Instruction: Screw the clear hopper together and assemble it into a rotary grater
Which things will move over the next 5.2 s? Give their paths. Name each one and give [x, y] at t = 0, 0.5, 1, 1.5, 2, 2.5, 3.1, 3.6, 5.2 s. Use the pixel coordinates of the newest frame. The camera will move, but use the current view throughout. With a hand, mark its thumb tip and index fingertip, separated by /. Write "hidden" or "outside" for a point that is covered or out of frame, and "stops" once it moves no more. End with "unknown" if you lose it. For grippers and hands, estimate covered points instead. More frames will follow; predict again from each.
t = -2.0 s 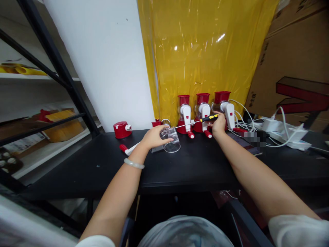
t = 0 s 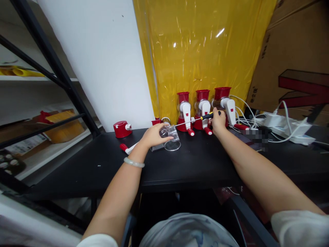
black and yellow screwdriver: [200, 119] [207, 116] [203, 117] [199, 119] [197, 121] [197, 122] [190, 126] [186, 128] [181, 130]
clear plastic hopper: [169, 136] [168, 134] [166, 127] [162, 126] [163, 123] [170, 133] [167, 133] stops
left hand: [172, 138]/[169, 126] [172, 136]/[168, 124] [171, 136]/[169, 121] [166, 132]/[168, 119] [171, 131]/[175, 137] [175, 142]/[178, 149] [159, 128]/[158, 109] [125, 131]/[122, 125] unknown
right hand: [215, 106]/[215, 112] [227, 103]/[220, 109] unknown

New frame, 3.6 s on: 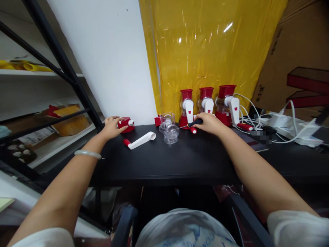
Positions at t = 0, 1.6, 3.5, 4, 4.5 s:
clear plastic hopper: [169, 130] [169, 130] [153, 119] [160, 114] [160, 117]
red grater base with white knob: [125, 125] hidden [158, 135] stops
right hand: [193, 125]/[194, 123] [180, 128]/[183, 125] [156, 98]/[141, 95] [160, 89]/[147, 87] [147, 105]/[143, 96]

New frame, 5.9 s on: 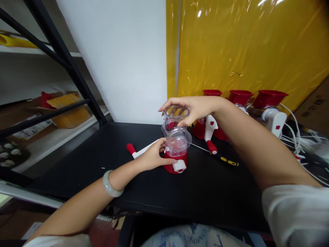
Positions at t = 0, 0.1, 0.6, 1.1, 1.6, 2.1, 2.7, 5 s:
clear plastic hopper: [176, 132] [177, 132] [176, 131] [176, 132] [177, 133] [176, 133] [176, 137] [169, 130]
red grater base with white knob: [176, 162] [176, 162] [176, 161] [176, 162] [176, 162] [175, 161] [175, 163] [165, 160]
left hand: [178, 162]/[174, 143] [178, 162]/[174, 143] [179, 162]/[177, 142] [178, 162]/[176, 142] [178, 163]/[176, 141] [178, 163]/[177, 142] [181, 162]/[178, 144] [163, 160]/[162, 137]
right hand: [179, 128]/[159, 113] [178, 129]/[160, 113] [171, 125]/[167, 110] [175, 129]/[164, 113] [178, 132]/[162, 115] [171, 129]/[164, 115] [158, 120]/[170, 108] [174, 115]/[182, 107]

